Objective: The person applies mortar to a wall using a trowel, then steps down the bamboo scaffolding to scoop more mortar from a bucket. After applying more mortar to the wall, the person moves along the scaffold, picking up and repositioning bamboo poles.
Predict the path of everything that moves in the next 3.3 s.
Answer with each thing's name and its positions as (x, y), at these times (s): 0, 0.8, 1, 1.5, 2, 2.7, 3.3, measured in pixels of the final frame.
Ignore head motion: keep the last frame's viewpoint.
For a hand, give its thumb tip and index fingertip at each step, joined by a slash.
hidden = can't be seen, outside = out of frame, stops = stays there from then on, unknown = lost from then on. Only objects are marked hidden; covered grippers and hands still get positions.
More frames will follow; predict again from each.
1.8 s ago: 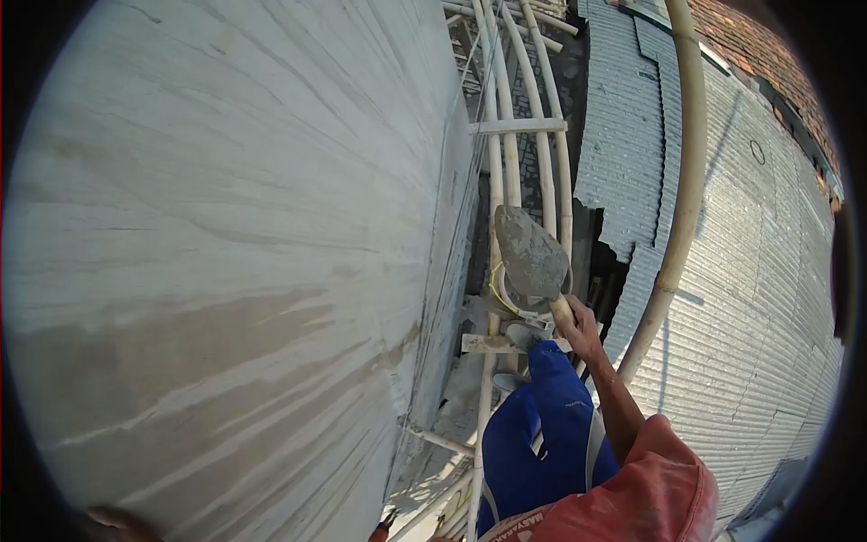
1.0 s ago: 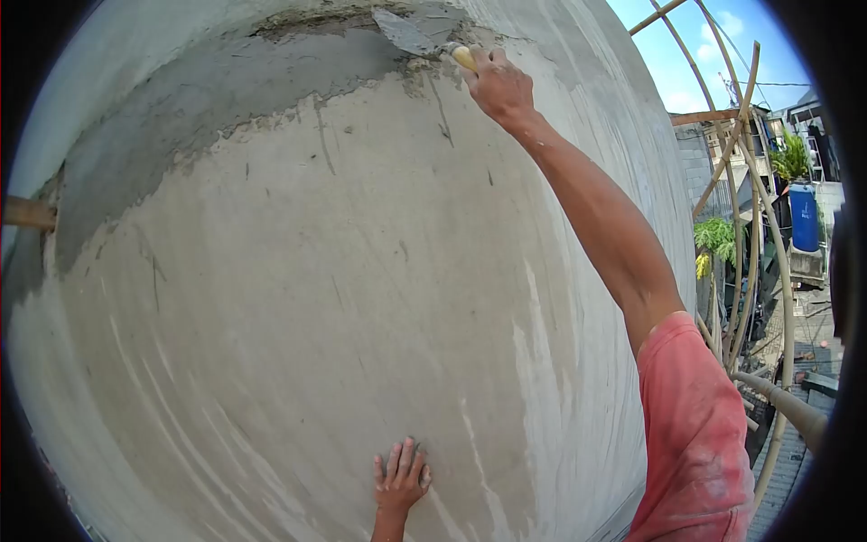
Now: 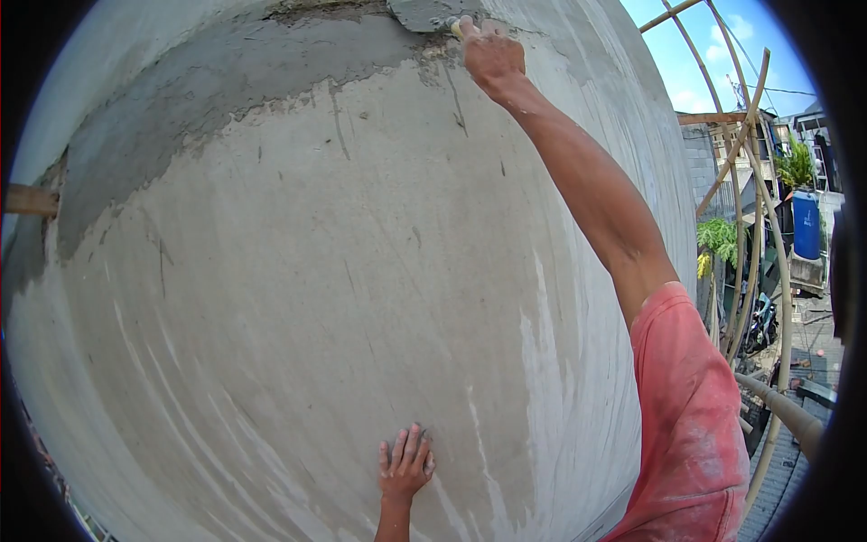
metal trowel with wooden handle: (428, 15) (436, 10) (425, 10) (444, 11) (452, 21) (506, 42) (436, 53)
right hand: (474, 37)/(469, 23) (464, 35)/(471, 30) (452, 30)/(459, 25) (471, 34)/(478, 32) (475, 40)/(479, 32) (529, 69)/(533, 63) (473, 92)/(481, 74)

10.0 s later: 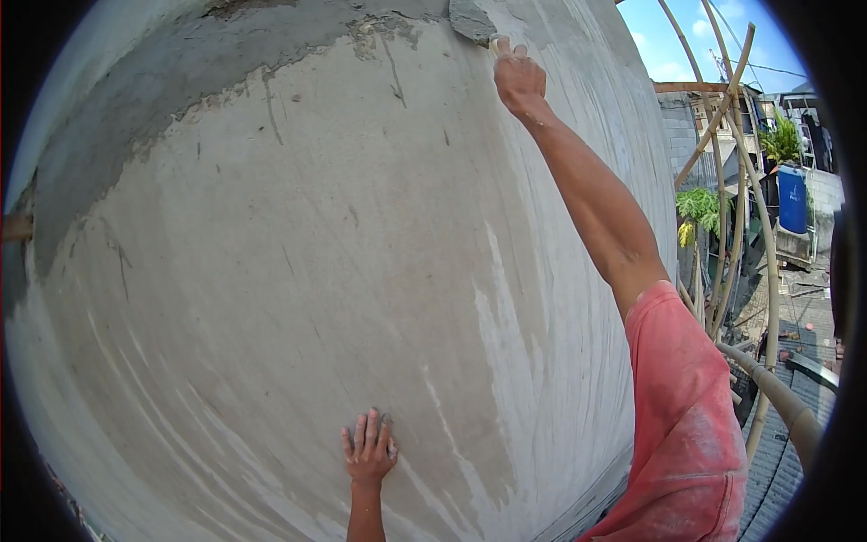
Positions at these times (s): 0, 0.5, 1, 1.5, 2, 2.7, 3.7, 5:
metal trowel with wooden handle: (473, 24) (450, 25) (327, 62) (378, 52) (444, 28) (409, 30) (458, 166) hidden
right hand: (499, 61)/(506, 43) (472, 51)/(475, 35) (385, 87)/(390, 67) (435, 84)/(434, 64) (478, 57)/(483, 46) (438, 64)/(447, 43) (503, 207)/(512, 192) unknown

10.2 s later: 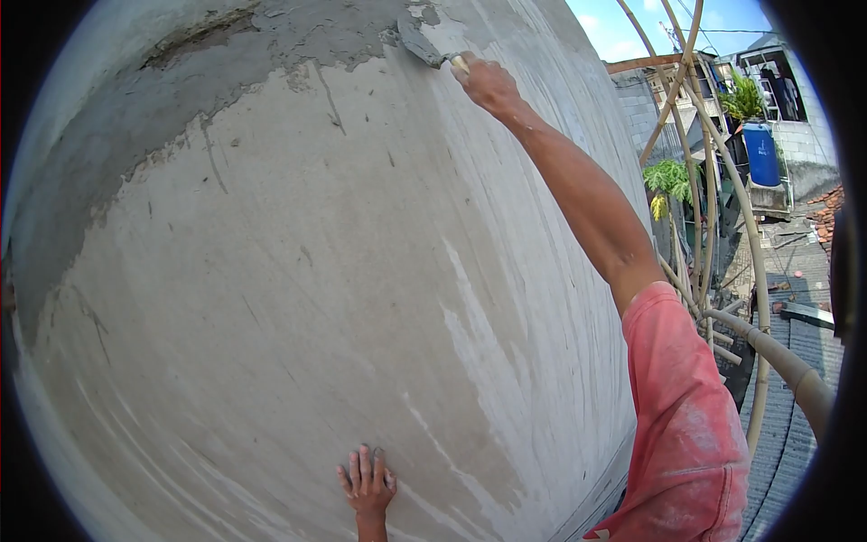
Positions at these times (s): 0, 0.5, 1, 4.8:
metal trowel with wooden handle: (424, 47) (420, 40) (431, 26) (634, 513)
right hand: (455, 70)/(464, 64) (454, 62)/(463, 55) (457, 47)/(459, 46) (632, 536)/(633, 535)

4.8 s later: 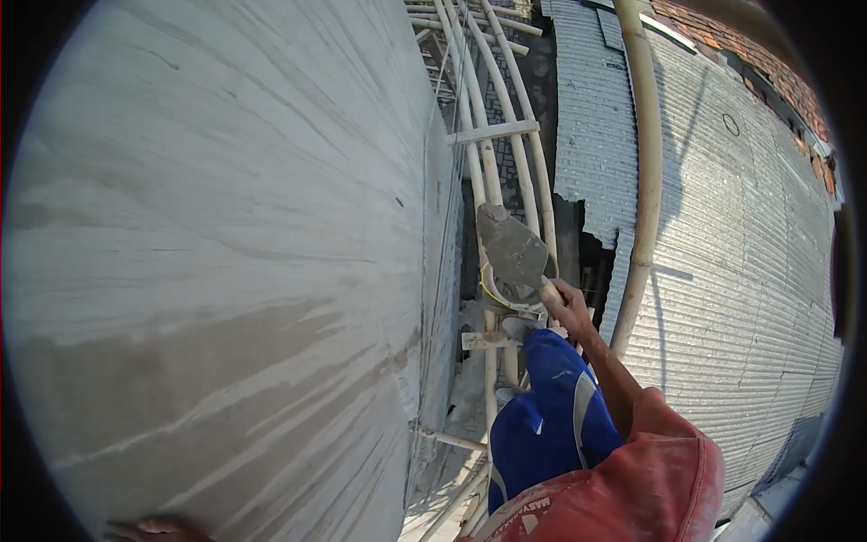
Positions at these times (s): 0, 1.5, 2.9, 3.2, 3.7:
left hand: (137, 524)/(108, 523) (158, 526)/(138, 523) stops

